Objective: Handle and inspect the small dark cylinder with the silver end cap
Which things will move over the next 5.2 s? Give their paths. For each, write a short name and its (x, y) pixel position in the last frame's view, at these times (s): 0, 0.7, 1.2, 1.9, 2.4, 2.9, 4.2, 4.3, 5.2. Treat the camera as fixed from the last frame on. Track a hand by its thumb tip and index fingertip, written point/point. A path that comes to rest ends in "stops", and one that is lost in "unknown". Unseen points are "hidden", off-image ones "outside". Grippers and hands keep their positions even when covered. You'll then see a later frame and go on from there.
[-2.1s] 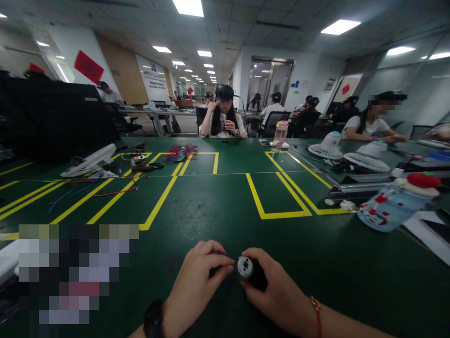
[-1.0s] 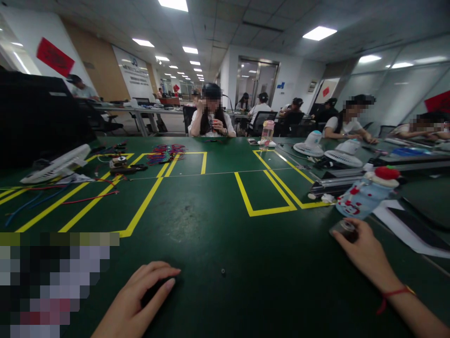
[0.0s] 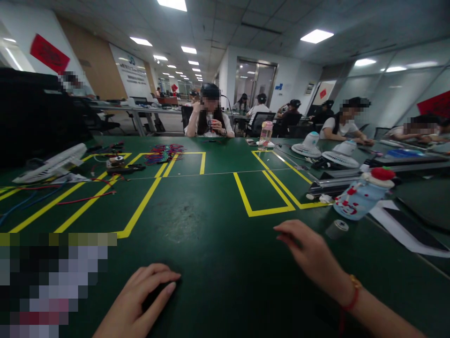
small dark cylinder with silver end cap: (337, 229) (337, 229) (333, 231) (224, 263) (230, 263) (238, 259) (331, 232) (336, 231) (336, 231)
left hand: (173, 288)/(181, 275) (174, 286)/(183, 275) (174, 287)/(182, 277) (187, 277)/(195, 265) (226, 259)/(232, 260) (222, 270)/(228, 264) (176, 278)/(184, 275) (177, 280)/(185, 276) (175, 280)/(185, 272)
right hand: (285, 238)/(277, 231) (342, 220)/(344, 214) (341, 225)/(341, 212) (224, 284)/(222, 238) (227, 278)/(224, 255) (241, 270)/(235, 244) (319, 212)/(317, 210) (338, 215)/(337, 216) (345, 223)/(343, 227)

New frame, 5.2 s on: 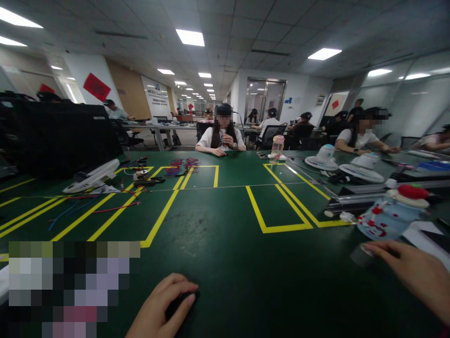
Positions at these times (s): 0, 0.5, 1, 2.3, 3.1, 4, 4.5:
small dark cylinder with silver end cap: (362, 254) (362, 254) (363, 254) (244, 284) (243, 285) (312, 253) (351, 257)
left hand: (191, 295)/(200, 287) (191, 297)/(199, 289) (193, 296)/(201, 288) (199, 300)/(207, 288) (243, 278)/(250, 281) (224, 303)/(235, 284) (197, 290)/(204, 279)
right hand: (371, 246)/(370, 250) (373, 246)/(371, 247) (368, 249)/(363, 238) (336, 296)/(331, 259) (242, 294)/(240, 274) (310, 257)/(313, 240) (288, 282)/(286, 251)

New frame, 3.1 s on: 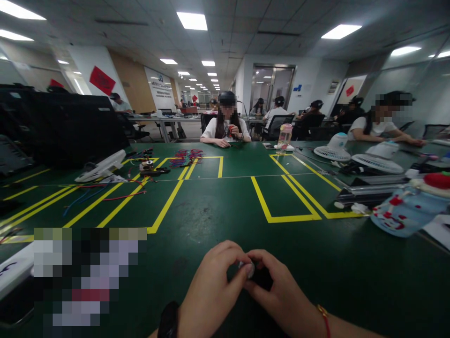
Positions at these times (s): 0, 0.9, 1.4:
small dark cylinder with silver end cap: (247, 272) (320, 243) (366, 248)
left hand: (248, 266)/(254, 269) (228, 289)/(239, 271) (201, 275)/(208, 265)
right hand: (247, 281)/(244, 262) (318, 248)/(321, 231) (294, 271)/(293, 241)

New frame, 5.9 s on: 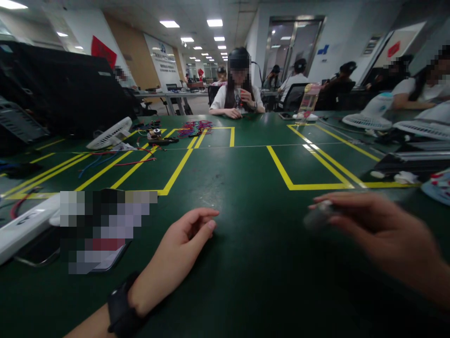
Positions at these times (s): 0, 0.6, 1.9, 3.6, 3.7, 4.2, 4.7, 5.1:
small dark cylinder with silver end cap: (318, 217) (260, 233) hidden hidden (303, 226) (265, 235) (269, 237) (346, 219)
tiny metal ring: hidden hidden (255, 238) hidden hidden (263, 231) (258, 238) (254, 243)
left hand: (217, 222)/(221, 214) (258, 221)/(264, 225) (219, 221)/(222, 211) (221, 228)/(226, 217) (221, 228)/(226, 220) (259, 238)/(271, 232) (251, 235)/(257, 240) (224, 226)/(234, 222)
right hand: (314, 225)/(309, 206) (260, 251)/(261, 218) (380, 223)/(397, 193) unknown

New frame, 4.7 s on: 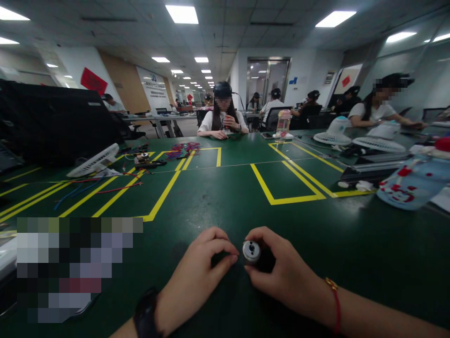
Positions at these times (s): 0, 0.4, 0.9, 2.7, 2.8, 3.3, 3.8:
small dark cylinder with silver end cap: (250, 253) (316, 228) hidden (339, 216) (280, 239) (238, 253) (244, 254)
left hand: (234, 254)/(239, 258) (208, 247)/(217, 242) (201, 247)/(208, 247) (202, 249)/(208, 250) (202, 250)/(208, 252) (227, 254)/(236, 244) (233, 254)/(240, 256)
right hand: (254, 269)/(247, 244) (314, 236)/(314, 211) (351, 227)/(359, 203) (342, 222)/(337, 205) (293, 242)/(280, 217) (242, 271)/(244, 238) (251, 269)/(243, 244)

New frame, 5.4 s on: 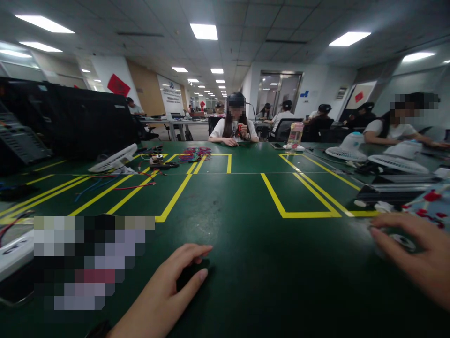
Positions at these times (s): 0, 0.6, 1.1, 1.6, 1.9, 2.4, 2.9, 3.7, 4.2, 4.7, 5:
small dark cylinder with silver end cap: (391, 245) (391, 245) (319, 250) (256, 260) (259, 263) (280, 258) (397, 252) (394, 251) (391, 251) (363, 239) (262, 269)
tiny metal ring: hidden hidden hidden (253, 260) (252, 263) (249, 267) (246, 272) hidden hidden hidden hidden
left hand: (205, 269)/(215, 249) (204, 268)/(213, 252) (205, 269)/(214, 253) (239, 262)/(248, 250) (256, 254)/(262, 261) (249, 274)/(253, 273) (211, 253)/(217, 251) (211, 254)/(218, 256) (212, 253)/(218, 257) stops

